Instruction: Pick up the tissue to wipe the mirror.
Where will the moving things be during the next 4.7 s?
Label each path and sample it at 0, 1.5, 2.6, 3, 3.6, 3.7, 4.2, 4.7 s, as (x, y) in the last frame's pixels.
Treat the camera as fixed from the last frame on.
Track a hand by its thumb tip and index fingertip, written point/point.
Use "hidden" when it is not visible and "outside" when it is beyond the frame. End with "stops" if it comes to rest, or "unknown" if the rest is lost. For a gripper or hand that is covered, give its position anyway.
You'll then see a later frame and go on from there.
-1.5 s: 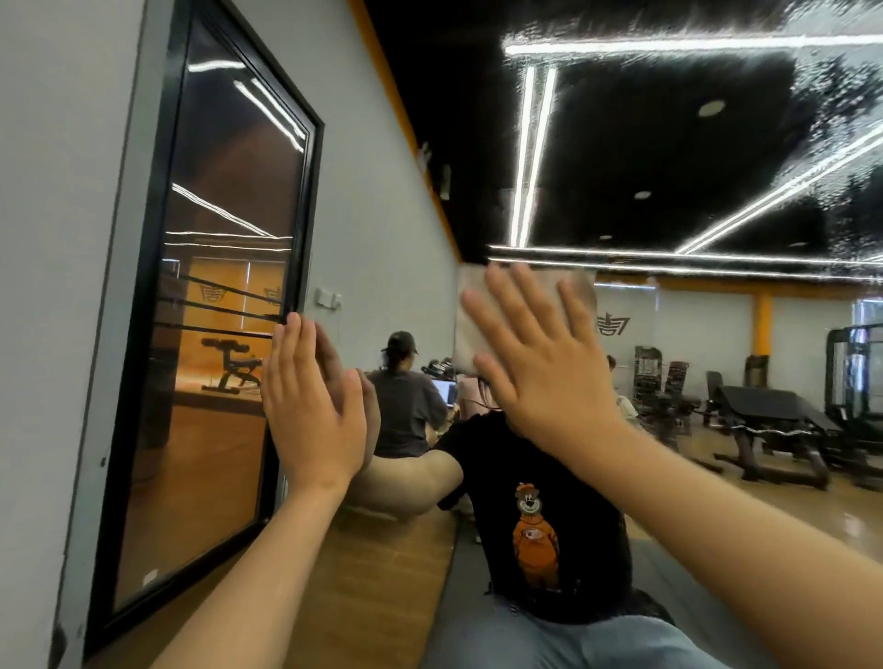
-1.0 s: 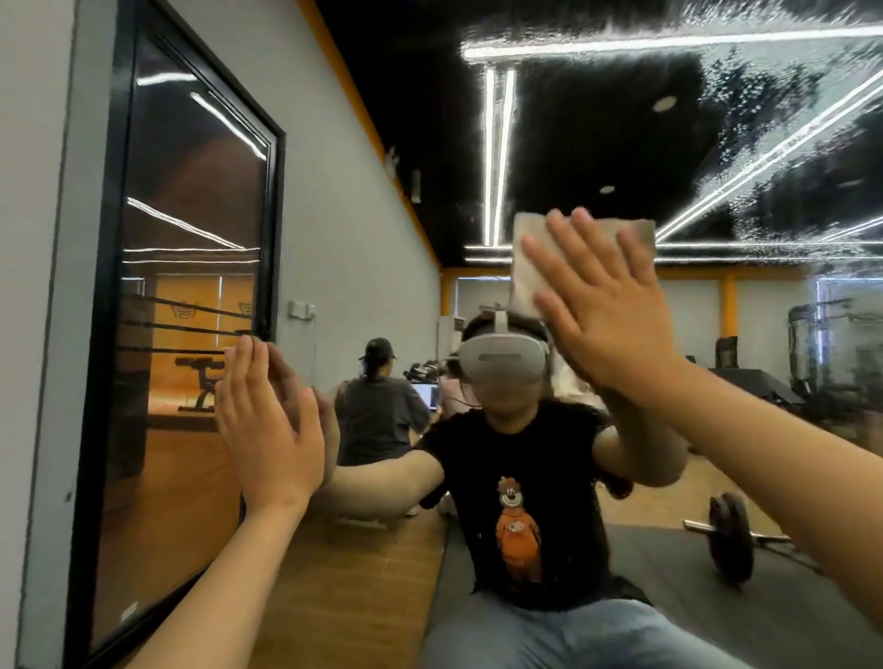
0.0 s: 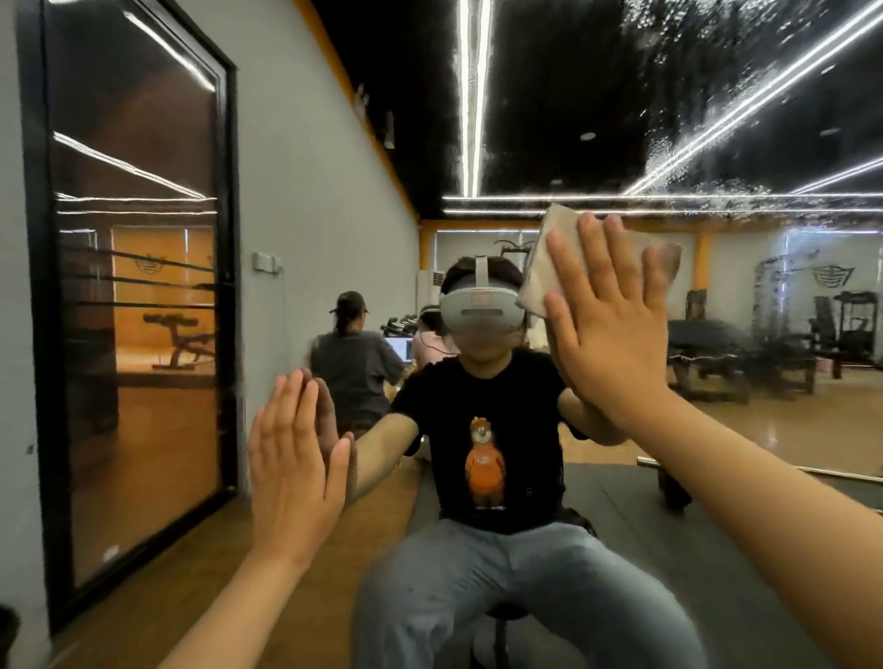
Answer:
folded white tissue: (600, 273) (255, 537) (413, 587) (560, 405) (572, 638) (572, 636) (621, 406) (606, 655)
left hand: (341, 430)/(303, 373) (173, 503)/(155, 451) (349, 510)/(322, 446) (349, 509)/(320, 447) (350, 510)/(318, 447) (349, 510)/(317, 447) (349, 514)/(316, 447) (337, 663)/(278, 606)
right hand: (557, 290)/(566, 229) (227, 586)/(195, 526) (404, 625)/(372, 574) (522, 420)/(516, 364) (547, 662)/(524, 606) (551, 663)/(526, 606) (582, 419)/(578, 363) outside/(551, 621)

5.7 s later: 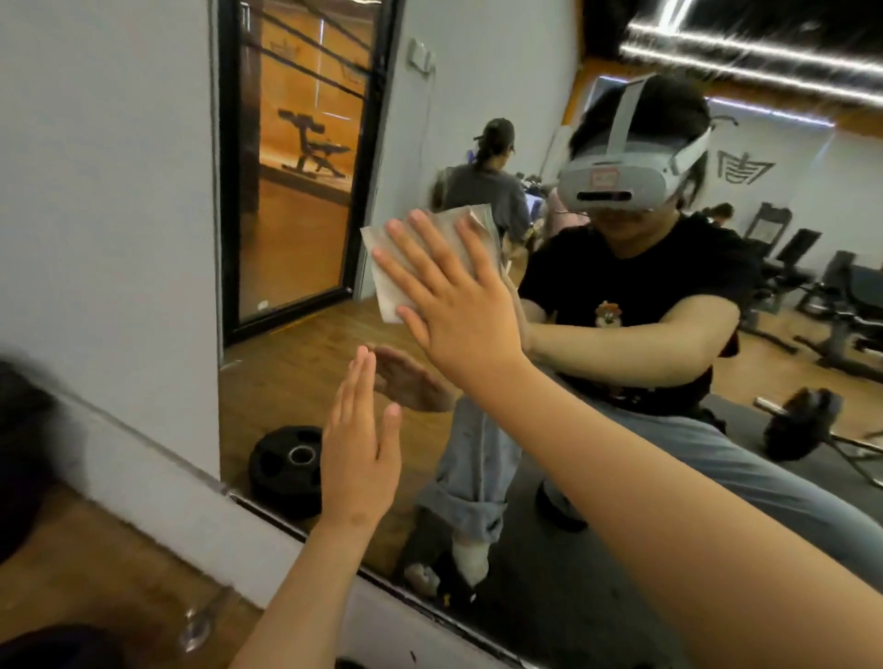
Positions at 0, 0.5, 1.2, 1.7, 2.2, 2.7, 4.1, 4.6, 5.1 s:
folded white tissue: (433, 262) (435, 480) (615, 382) (705, 537) (858, 469) (734, 644) outside (540, 620) (387, 528)
left hand: (394, 397)/(371, 347) (412, 412)/(375, 352) (483, 418)/(458, 354) (549, 450)/(533, 381) (624, 476)/(629, 405) (644, 518)/(675, 460) (615, 565)/(658, 519) (424, 484)/(424, 420) (389, 474)/(417, 421)
right hand: (400, 296)/(383, 230) (419, 515)/(395, 470) (566, 405)/(573, 348) (674, 543)/(666, 496) (783, 478)/(816, 416) (723, 665)/(698, 614) outside (545, 654)/(506, 606) (360, 568)/(342, 529)

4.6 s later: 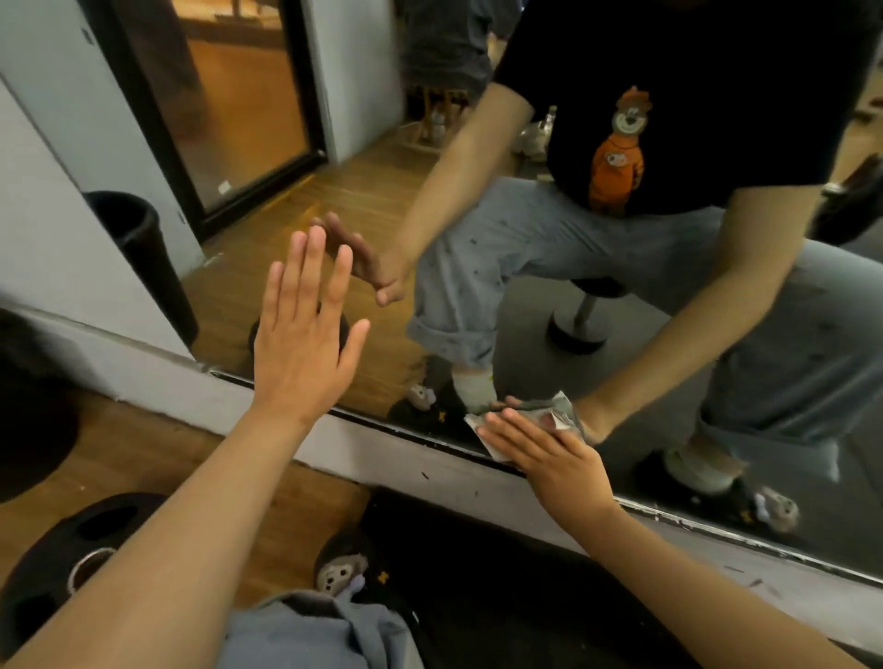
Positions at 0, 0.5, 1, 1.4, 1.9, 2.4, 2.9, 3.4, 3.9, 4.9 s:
folded white tissue: (524, 429) (357, 372) (464, 379) (688, 460) (773, 523) outside outside outside hidden hidden
left hand: (363, 316)/(333, 238) (319, 312)/(333, 244) (371, 314)/(349, 241) (654, 382)/(728, 315) (743, 375)/(862, 321) (842, 292)/outside unknown
right hand: (533, 456)/(487, 422) (340, 412)/(307, 380) (470, 405)/(428, 367) (689, 488)/(650, 448) (765, 532)/(735, 497) (862, 395)/(877, 340) outside outside unknown

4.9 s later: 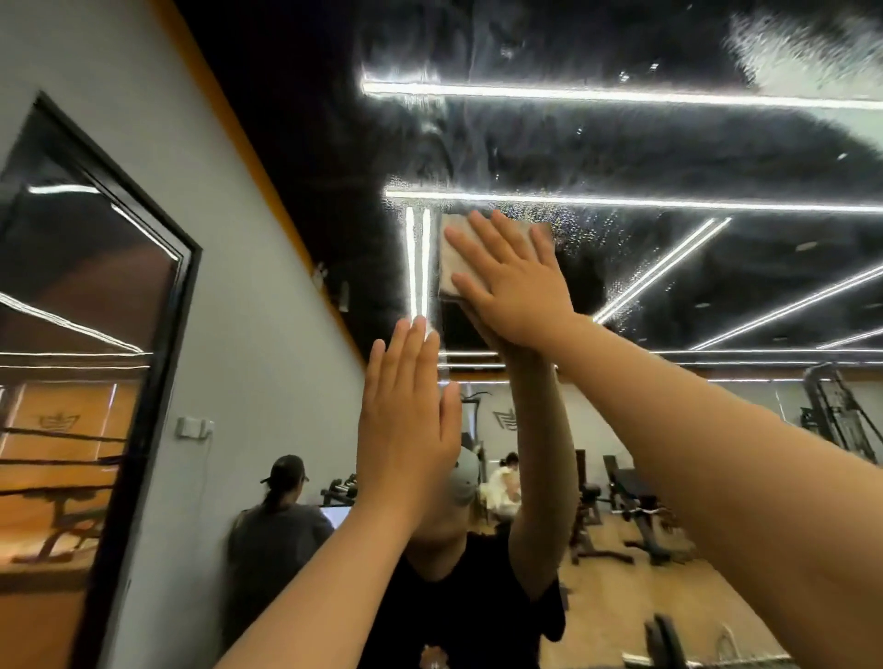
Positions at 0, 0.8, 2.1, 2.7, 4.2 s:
folded white tissue: (497, 258) (563, 375) outside outside outside
left hand: (450, 376)/(430, 323) (459, 381)/(432, 331) (434, 3)/outside outside outside
right hand: (457, 270)/(451, 226) (515, 394)/(511, 331) (453, 4)/outside outside outside

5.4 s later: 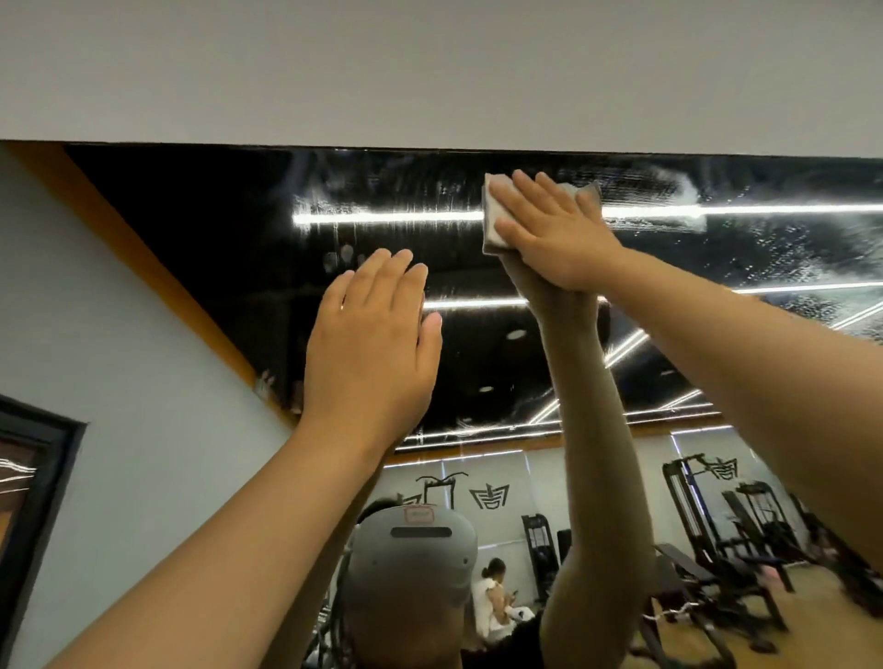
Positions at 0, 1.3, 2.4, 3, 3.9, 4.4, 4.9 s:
folded white tissue: (541, 217) (684, 324) (650, 180) (786, 420) (464, 436) (582, 599) (712, 607)
left hand: (430, 309)/(414, 266) (515, 351)/(482, 317) (522, 355)/(490, 320) (519, 353)/(482, 316) (360, 534)/(323, 447) (358, 537)/(325, 452) outside/(497, 577)
right hand: (502, 223)/(495, 180) (658, 353)/(610, 296) (616, 178)/(608, 146) (753, 453)/(709, 380) (401, 480)/(396, 396) (526, 660)/(492, 542) (668, 652)/(621, 541)

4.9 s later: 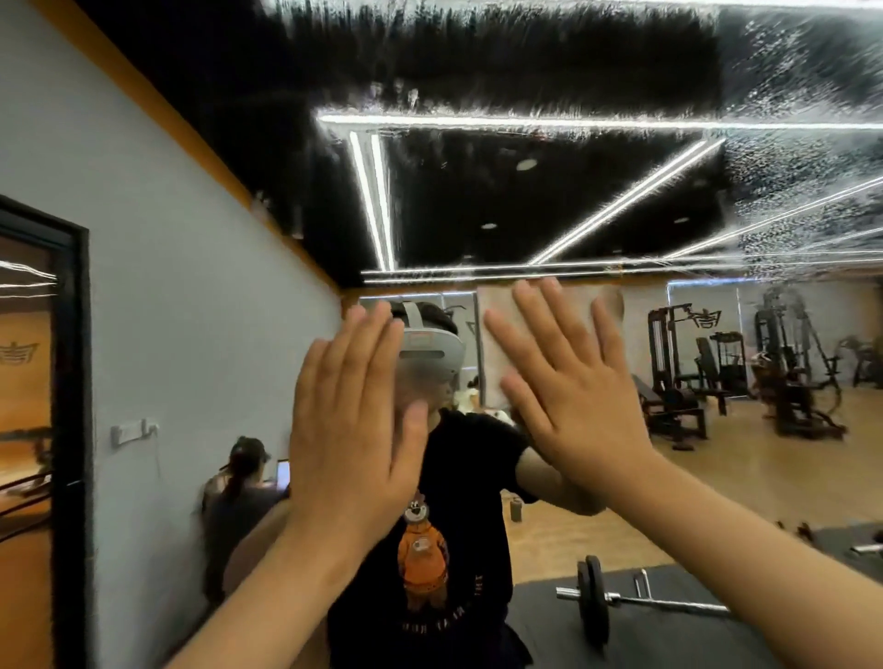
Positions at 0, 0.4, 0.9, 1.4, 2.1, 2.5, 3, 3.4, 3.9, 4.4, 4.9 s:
folded white tissue: (552, 345) (624, 352) (690, 349) (693, 275) (725, 460) (479, 416) (407, 549) (707, 484) (771, 539) (649, 534) (404, 658)
left hand: (414, 388)/(389, 311) (455, 404)/(431, 327) (457, 402)/(430, 333) (457, 401)/(427, 332) (433, 455)/(418, 374) (293, 504)/(257, 420) (294, 517)/(282, 437) (391, 579)/(371, 495) (393, 581)/(368, 501) (391, 628)/(372, 529) outside
right hand: (511, 369)/(501, 302) (590, 368)/(570, 310) (649, 372)/(643, 309) (656, 294)/(643, 238) (674, 473)/(682, 407) (435, 428)/(447, 362) (372, 581)/(359, 510) (670, 496)/(668, 430) (726, 552)/(733, 483) (608, 543)/(618, 464) outside/(337, 628)

